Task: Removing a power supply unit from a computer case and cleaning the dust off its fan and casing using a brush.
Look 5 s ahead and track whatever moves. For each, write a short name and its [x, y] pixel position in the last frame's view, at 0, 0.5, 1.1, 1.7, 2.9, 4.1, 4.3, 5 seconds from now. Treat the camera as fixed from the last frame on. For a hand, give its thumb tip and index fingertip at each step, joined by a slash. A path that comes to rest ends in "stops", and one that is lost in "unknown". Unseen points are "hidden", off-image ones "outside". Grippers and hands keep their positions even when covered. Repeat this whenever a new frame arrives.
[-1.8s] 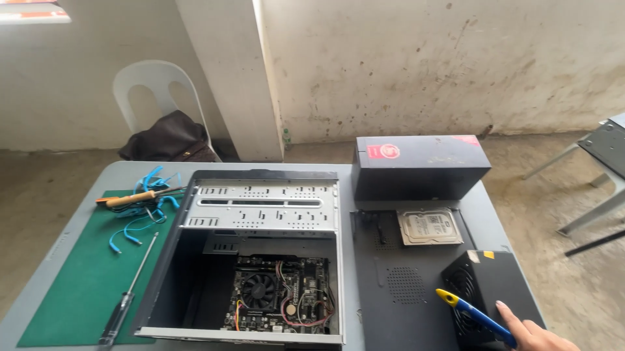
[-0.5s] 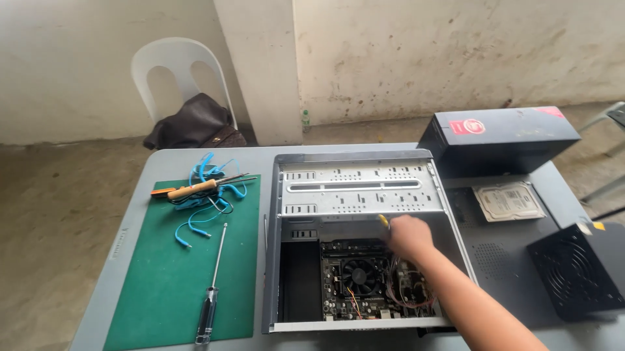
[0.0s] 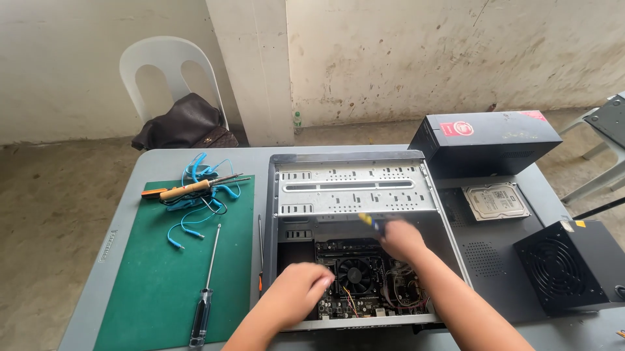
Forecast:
blue and yellow paintbrush: [377, 228] [381, 240] [385, 244] [426, 234] [393, 279] [386, 272] [391, 269] [386, 293]
green RAM stick: [349, 247] [349, 247] [356, 252] [356, 246] [335, 247] [324, 243] [332, 244] [342, 252]
left hand: [326, 278]/[330, 286] [318, 283]/[311, 258] [319, 254]/[318, 255] [333, 252]/[332, 253] [328, 251]/[322, 281] [316, 236]/[342, 232] [324, 241]/[349, 238] [332, 248]/[339, 284]
right hand: [384, 238]/[385, 242] [374, 249]/[381, 249] [380, 260]/[391, 259] [411, 216]/[402, 234] [337, 279]/[331, 268] [348, 260]/[343, 254] [347, 266]/[342, 264] [361, 296]/[336, 303]

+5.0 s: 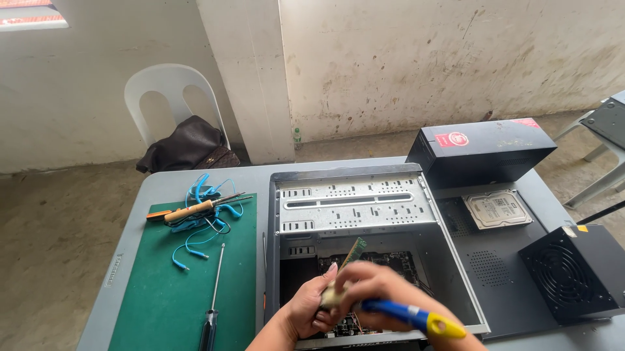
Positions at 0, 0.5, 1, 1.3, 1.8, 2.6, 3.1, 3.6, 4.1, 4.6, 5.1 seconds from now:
blue and yellow paintbrush: [389, 308] [402, 276] [414, 333] [534, 274] [531, 300] [423, 240] [413, 246] stops
green RAM stick: [345, 267] [344, 283] [360, 316] [532, 265] [528, 284] [534, 291] stops
left hand: [334, 264]/[344, 300] [342, 268]/[369, 277] [345, 315]/[363, 313] [349, 306]/[359, 305] [368, 314]/[375, 312] [388, 335]/[390, 312] [385, 338]/[395, 313] [372, 341]/[395, 313] [375, 342]/[395, 315] [374, 343]/[393, 310] [385, 332]/[400, 322]
right hand: [365, 311]/[339, 320] [375, 268]/[371, 268] [388, 306]/[391, 310] [529, 274]/[532, 270] [522, 297]/[531, 298] [411, 238]/[409, 254] [401, 243]/[406, 259] [399, 244]/[407, 261] stops

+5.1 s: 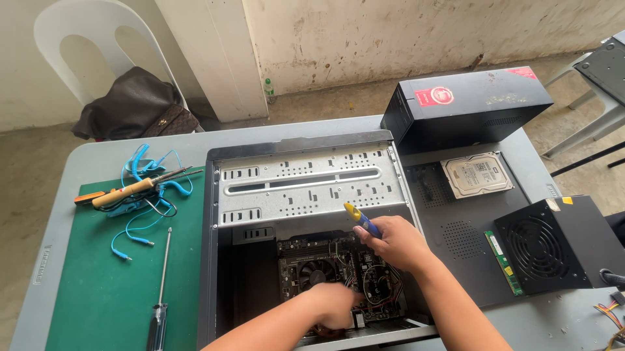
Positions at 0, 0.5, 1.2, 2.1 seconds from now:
blue and yellow paintbrush: [371, 227] [372, 230] [389, 223] [330, 246]
left hand: [344, 317]/[362, 300] [346, 292]/[351, 292] [365, 274]/[364, 271] [286, 224]/[310, 239]
right hand: [357, 229]/[369, 247] [357, 233]/[377, 250] [371, 218]/[373, 240] [303, 240]/[308, 258]

